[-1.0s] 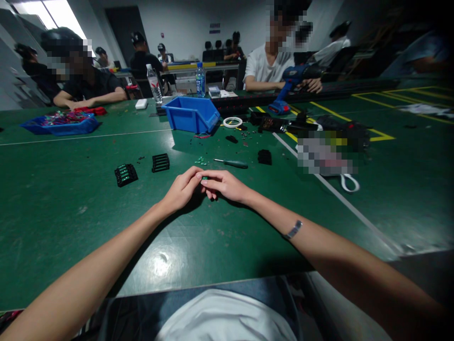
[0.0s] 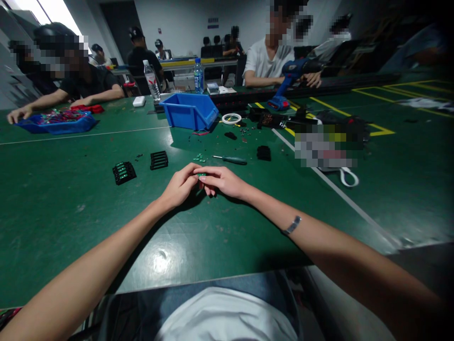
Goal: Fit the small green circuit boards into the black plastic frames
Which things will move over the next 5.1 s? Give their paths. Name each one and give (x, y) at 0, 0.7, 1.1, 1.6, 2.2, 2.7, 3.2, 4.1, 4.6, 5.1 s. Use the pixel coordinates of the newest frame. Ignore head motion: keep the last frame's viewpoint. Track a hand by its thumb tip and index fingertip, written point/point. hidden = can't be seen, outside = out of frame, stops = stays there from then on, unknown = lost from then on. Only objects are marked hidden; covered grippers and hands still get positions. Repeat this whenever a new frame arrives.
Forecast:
black plastic frame with green circuit board: (201, 175) (202, 174) (201, 174) (203, 172) (202, 166) (203, 154) (203, 158) stops
left hand: (198, 177)/(205, 176) (199, 176)/(205, 174) (199, 177)/(205, 174) (204, 173)/(208, 171) (202, 163)/(208, 165) (203, 155)/(207, 153) (205, 157)/(208, 157) (206, 155)/(212, 153) (206, 158)/(209, 158) (206, 159)/(211, 157)
right hand: (200, 179)/(191, 174) (200, 178)/(191, 173) (199, 177)/(190, 172) (199, 176)/(190, 171) (201, 170)/(190, 168) (202, 156)/(192, 156) (202, 159)/(193, 159) stops

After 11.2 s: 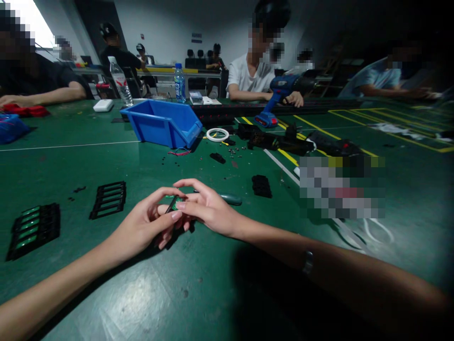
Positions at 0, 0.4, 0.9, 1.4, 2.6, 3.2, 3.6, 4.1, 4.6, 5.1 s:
left hand: (182, 211)/(185, 197) (185, 212)/(178, 195) (186, 212)/(182, 196) (186, 212)/(185, 196) (179, 207)/(181, 197) (182, 211)/(179, 209) (183, 212)/(183, 211) (187, 221)/(192, 210) (184, 219)/(184, 204) (180, 209)/(179, 198)
right hand: (176, 207)/(173, 189) (175, 207)/(178, 196) (172, 211)/(177, 200) (173, 210)/(178, 200) (173, 221)/(173, 204) (176, 221)/(168, 201) (178, 214)/(174, 195) (177, 206)/(170, 201) (179, 206)/(171, 191) (184, 202)/(176, 200)

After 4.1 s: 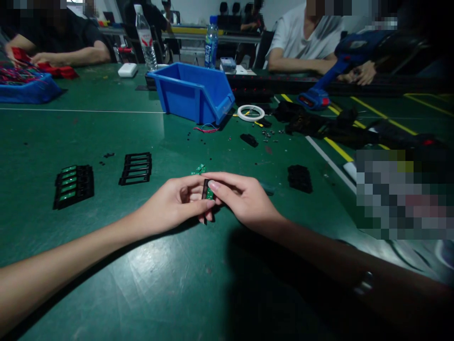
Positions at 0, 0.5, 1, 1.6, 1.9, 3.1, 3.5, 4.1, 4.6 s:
left hand: (219, 203)/(223, 193) (216, 201)/(215, 185) (213, 190)/(211, 178) (207, 182)/(213, 187) (205, 181)/(209, 188) (201, 181)/(209, 186) (202, 180)/(209, 186) (207, 192)/(213, 183) (207, 205)/(219, 186)
right hand: (209, 186)/(199, 179) (210, 186)/(201, 169) (217, 183)/(207, 179) (211, 192)/(201, 184) (212, 189)/(195, 181) (211, 182)/(192, 180) (210, 183)/(192, 180) (210, 188)/(196, 182) (207, 205)/(191, 193)

